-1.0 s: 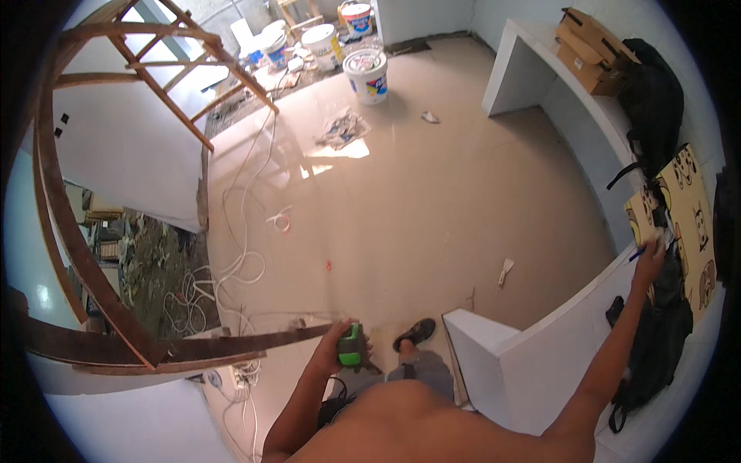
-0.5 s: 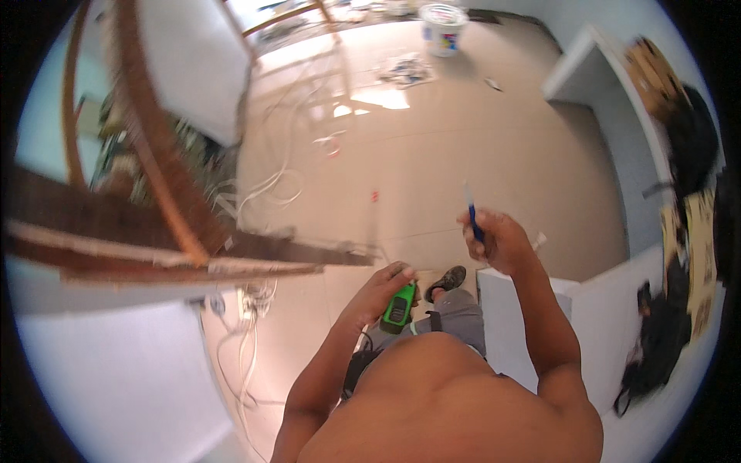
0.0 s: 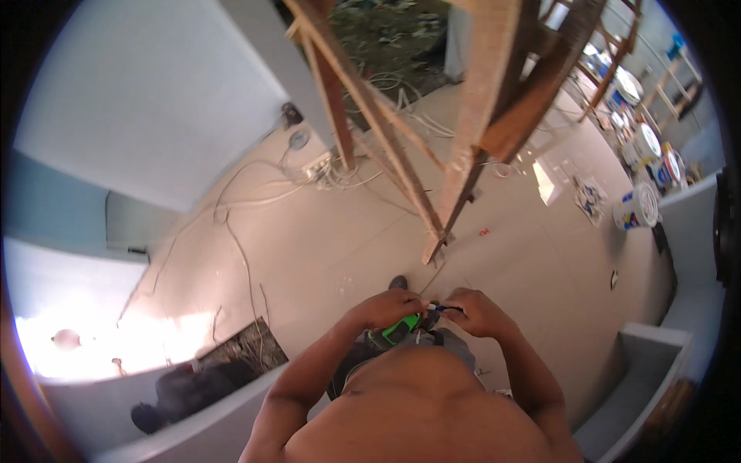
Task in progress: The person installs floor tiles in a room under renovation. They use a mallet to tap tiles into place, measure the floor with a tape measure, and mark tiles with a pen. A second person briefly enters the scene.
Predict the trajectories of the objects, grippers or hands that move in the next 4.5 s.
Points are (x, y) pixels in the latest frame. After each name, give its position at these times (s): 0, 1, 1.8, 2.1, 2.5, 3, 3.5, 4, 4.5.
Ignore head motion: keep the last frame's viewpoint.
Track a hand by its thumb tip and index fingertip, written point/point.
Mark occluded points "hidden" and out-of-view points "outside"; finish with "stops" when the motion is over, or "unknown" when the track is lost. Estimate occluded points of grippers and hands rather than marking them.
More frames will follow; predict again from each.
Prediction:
green and black tape measure: (401, 329) (220, 261) (157, 229) (145, 254) (124, 271) (112, 290) (108, 326) (109, 349) (118, 376)
blue pen: (443, 308) (223, 209) (149, 209) (179, 193) (143, 218) (116, 241) (115, 286) (118, 324) (115, 384)
left hand: (427, 304)/(418, 315) (212, 236)/(226, 237) (148, 227)/(157, 222) (137, 261)/(144, 254) (120, 277)/(123, 267) (111, 299)/(111, 289) (110, 334)/(108, 327) (109, 355)/(111, 352) (115, 381)/(126, 386)
right hand: (447, 314)/(446, 308) (219, 197)/(224, 202) (146, 214)/(153, 218) (183, 200)/(187, 199) (216, 193)/(218, 192) (117, 241)/(119, 239) (146, 242)/(146, 240) (118, 319)/(117, 316) (114, 383)/(117, 381)

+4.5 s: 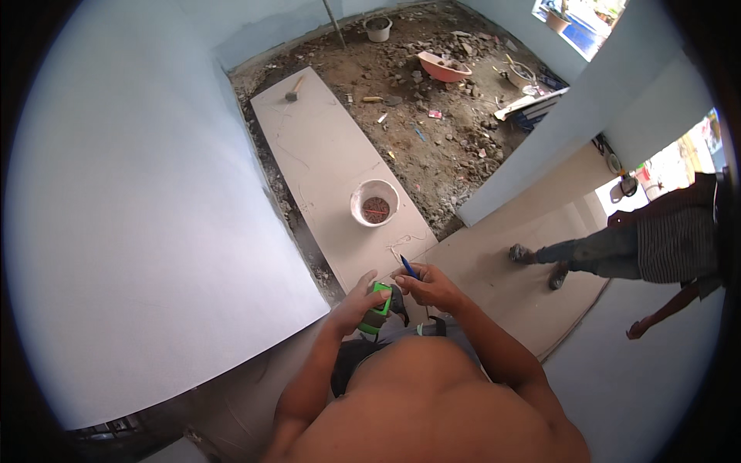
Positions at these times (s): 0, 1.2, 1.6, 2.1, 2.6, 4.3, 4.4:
green and black tape measure: (375, 310) (357, 93) (345, 53) (339, 31) (337, 30) (327, 77) (327, 77)
blue pen: (410, 269) (443, 35) (404, 14) (363, 2) (322, 10) (305, 56) (304, 57)
left hand: (386, 290)/(374, 270) (364, 103)/(358, 118) (352, 54)/(347, 65) (340, 32)/(338, 42) (334, 36)/(338, 44) (321, 81)/(326, 86) (322, 81)/(326, 86)
right hand: (403, 277)/(400, 282) (435, 37)/(435, 41) (399, 17)/(401, 20) (360, 5)/(363, 6) (321, 13)/(324, 13) (306, 60)/(307, 59) (306, 60)/(307, 59)

